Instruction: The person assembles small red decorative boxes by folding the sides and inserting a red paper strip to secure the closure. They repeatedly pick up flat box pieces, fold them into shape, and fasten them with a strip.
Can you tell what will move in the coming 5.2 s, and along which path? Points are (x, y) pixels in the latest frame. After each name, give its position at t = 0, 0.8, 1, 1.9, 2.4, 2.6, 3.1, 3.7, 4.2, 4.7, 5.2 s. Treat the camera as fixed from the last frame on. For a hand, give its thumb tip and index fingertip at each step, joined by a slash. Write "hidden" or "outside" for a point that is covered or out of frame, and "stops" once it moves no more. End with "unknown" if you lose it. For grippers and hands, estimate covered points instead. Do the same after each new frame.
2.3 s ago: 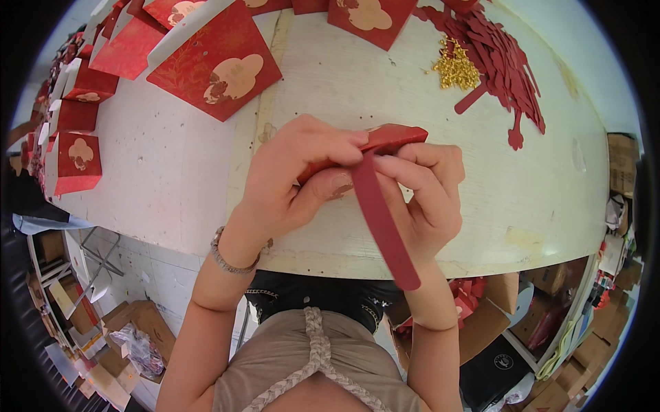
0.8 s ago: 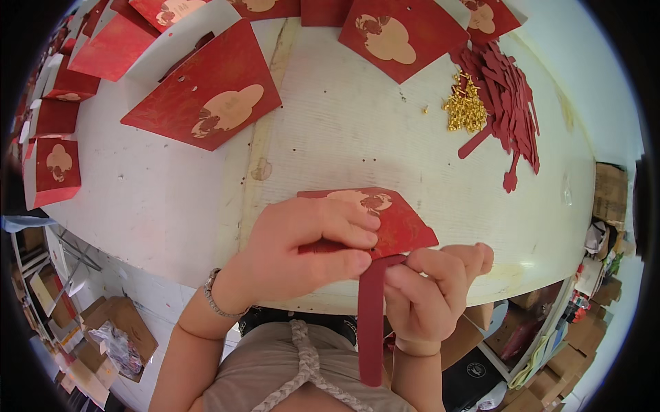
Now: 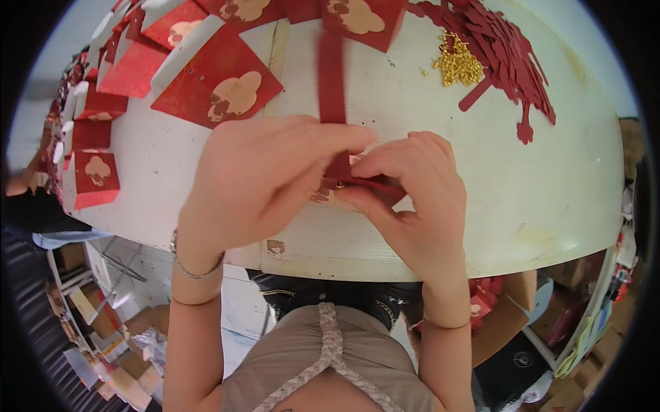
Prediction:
red decorative paper box: (366, 188) (347, 160) (344, 159) (341, 169) (337, 170) (340, 172) (342, 173) (326, 179) (345, 193) (337, 216) (352, 235)
dark red paper strip: (332, 103) (305, 181) (303, 188) (302, 222) (301, 230) (304, 220) (305, 235) (319, 232) (318, 228) (342, 173) (378, 198)
left hand: (311, 154)/(350, 127) (304, 159)/(323, 154) (301, 166)/(319, 160) (319, 215)/(320, 196) (319, 221)/(317, 195) (326, 222)/(324, 193) (322, 214)/(322, 198) (313, 200)/(322, 196) (316, 198)/(326, 197) (322, 187)/(303, 143) (348, 220)/(343, 195)
right hand: (348, 195)/(365, 176) (348, 211)/(358, 200) (347, 208)/(357, 200) (334, 223)/(350, 203) (335, 221)/(346, 208) (340, 220)/(343, 211) (339, 221)/(342, 214) (342, 212)/(338, 181) (344, 211)/(352, 199) (339, 187)/(338, 164) (370, 214)/(369, 204)

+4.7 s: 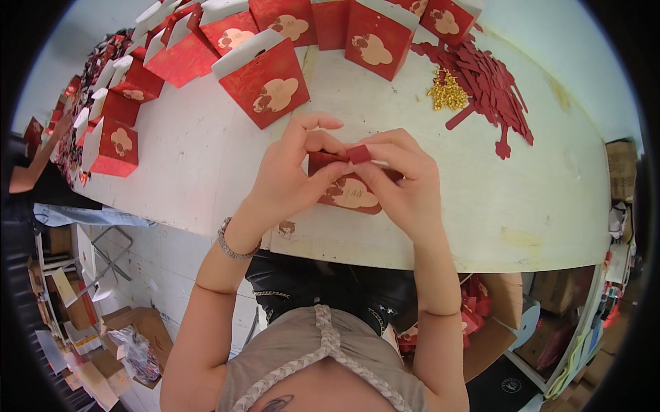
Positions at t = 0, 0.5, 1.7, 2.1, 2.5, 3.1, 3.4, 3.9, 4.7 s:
red decorative paper box: (351, 187) (360, 207) hidden hidden hidden hidden hidden hidden hidden
red decorative paper box: (264, 82) (264, 82) (334, 171) (350, 195) (341, 197) (335, 190) (343, 195) (344, 190) (351, 183)
dark red paper strip: (358, 154) (382, 177) hidden hidden hidden hidden hidden hidden hidden
left hand: (340, 167)/(333, 130) (358, 194)/(358, 169) (303, 198)/(286, 137) (308, 184)/(310, 167) (296, 199)/(300, 175) (280, 181)/(302, 151) (303, 175)/(314, 164) (317, 156)/(312, 157) (326, 145)/(317, 124)
right hand: (355, 165)/(357, 145) (375, 191)/(375, 182) (332, 219)/(365, 196) (372, 214)/(380, 190) (367, 217)/(377, 190) (355, 209)/(360, 207) (351, 190)/(371, 190) (358, 171)/(369, 180) (356, 154)/(368, 136)

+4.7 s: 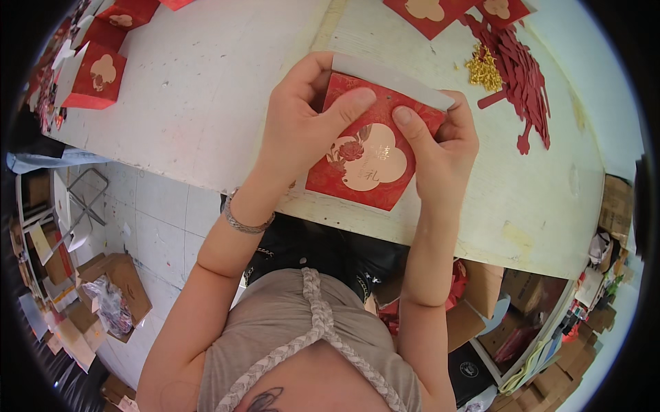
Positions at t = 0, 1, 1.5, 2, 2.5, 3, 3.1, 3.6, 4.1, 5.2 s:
red decorative paper box: (371, 139) (367, 152) (434, 96) (398, 109) (411, 120) (405, 116) (406, 116) (411, 104) (397, 111) (406, 102)
dark red paper strip: (526, 130) (526, 130) (526, 130) (521, 132) (386, 143) (415, 54) (416, 49) (384, 161) (421, 177) (370, 99)
small gold fastener: hidden hidden hidden hidden hidden hidden hidden hidden (408, 94) (386, 113)
left hand: (366, 88)/(357, 62) (355, 93)/(358, 103) (426, 159)/(438, 96) (390, 73)/(385, 66) (393, 87)/(402, 73) (392, 88)/(397, 75) (396, 87)/(398, 75) (391, 87)/(402, 82) (395, 102)/(398, 92) (376, 78)/(379, 77)
right hand: (398, 109)/(414, 91) (414, 134)/(412, 132) (409, 144)/(431, 120) (513, 141)/(520, 145) (414, 120)/(412, 98) (465, 69)/(461, 61) (463, 78)/(458, 70) (415, 131)/(420, 117) (413, 125)/(426, 111) (396, 138)/(410, 134)

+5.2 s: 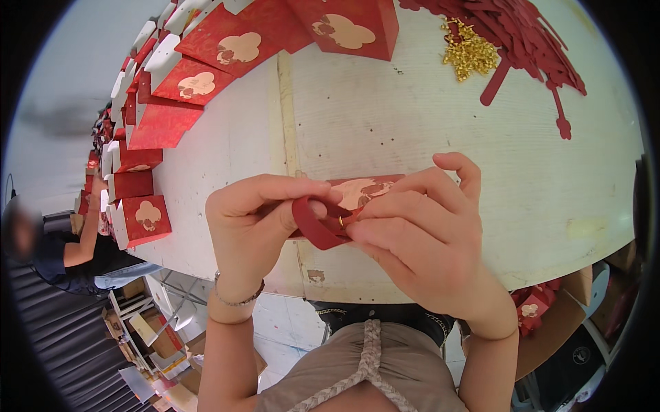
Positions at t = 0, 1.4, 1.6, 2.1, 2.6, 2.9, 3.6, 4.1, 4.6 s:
red decorative paper box: (359, 196) (358, 197) (352, 196) (357, 217) (364, 253) (379, 267) hidden hidden hidden
red decorative paper box: (142, 219) (142, 219) (142, 219) (142, 219) (142, 219) (142, 219) (311, 223) (350, 244) (355, 219)
dark red paper strip: (312, 225) (312, 244) (309, 245) (317, 252) (359, 254) (413, 234) hidden hidden hidden
left hand: (313, 194)/(317, 189) (333, 233)/(329, 220) (329, 229)/(325, 220) (329, 234)/(333, 222) (346, 236)/(339, 223) (367, 265)/(353, 259) (287, 262)/(271, 266) (323, 259)/(309, 237) (310, 196)/(303, 177)
right hand: (368, 235)/(370, 235) (367, 236)/(362, 233) (364, 238)/(358, 221) (363, 251)/(364, 243) (360, 236)/(351, 226) (399, 248)/(395, 250) (376, 277)/(395, 239) (360, 252)/(379, 235) (366, 189)/(365, 171)

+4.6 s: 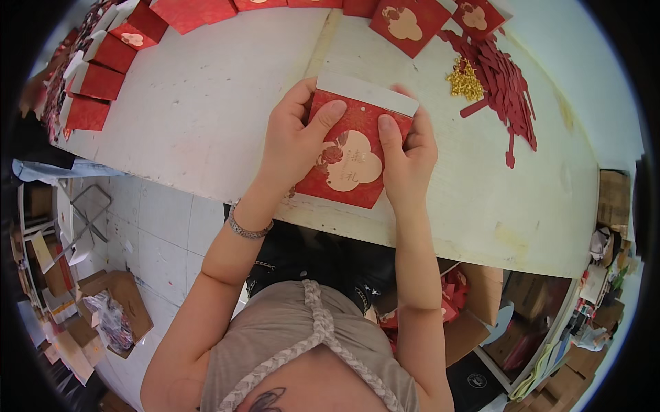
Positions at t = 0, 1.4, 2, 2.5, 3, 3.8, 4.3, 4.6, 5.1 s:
red decorative paper box: (353, 144) (372, 117) (369, 120) (381, 120) (360, 142) (387, 148) (382, 137) (392, 129) (395, 127)
dark red paper strip: (474, 107) (478, 112) (430, 164) (438, 170) (374, 130) (390, 75) (368, 80) (341, 163) (349, 170)
small gold fastener: hidden hidden hidden hidden hidden hidden (474, 100) (388, 132) hidden
left hand: (340, 103)/(336, 89) (357, 92)/(356, 83) (360, 86)/(358, 79) (375, 88)/(374, 80) (359, 106)/(385, 95) (384, 129)/(389, 122) (377, 119)/(377, 108) (377, 124)/(377, 111) (373, 121)/(376, 113)
right hand: (382, 119)/(387, 107) (478, 129)/(475, 114) (460, 164)/(456, 156) (453, 155)/(451, 149) (391, 131)/(384, 120) (441, 70)/(438, 63) (462, 114)/(466, 105) (387, 152)/(398, 140) (381, 150)/(396, 134)

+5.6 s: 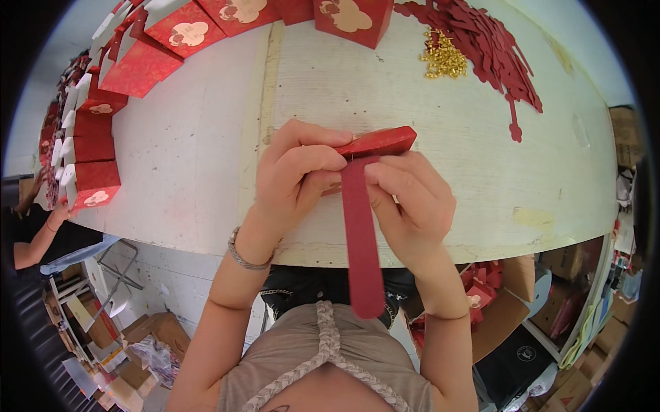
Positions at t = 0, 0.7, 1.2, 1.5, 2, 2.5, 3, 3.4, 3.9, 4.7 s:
red decorative paper box: (366, 149) (368, 153) (356, 155) (354, 153) (361, 160) (363, 157) (357, 157) stops
dark red paper strip: (362, 237) (427, 198) (383, 120) (427, 247) (426, 255) (430, 255) (420, 237) (413, 231) (422, 230) (370, 236)
left hand: (347, 170)/(341, 159) (362, 180)/(359, 156) (363, 188)/(367, 179) (368, 200)/(363, 189) (366, 199)/(360, 187) (366, 200)/(363, 190) (363, 204)/(365, 187) (364, 202)/(365, 199) (367, 208)/(364, 181) (345, 196)/(356, 187)
right hand: (356, 188)/(366, 171) (377, 186)/(381, 170) (375, 209)/(386, 194) (381, 197)/(391, 190) (391, 206)/(387, 213) (399, 204)/(395, 202) (389, 202)/(393, 202) (385, 195)/(396, 201) (384, 190)/(391, 196) (372, 203)/(377, 199)

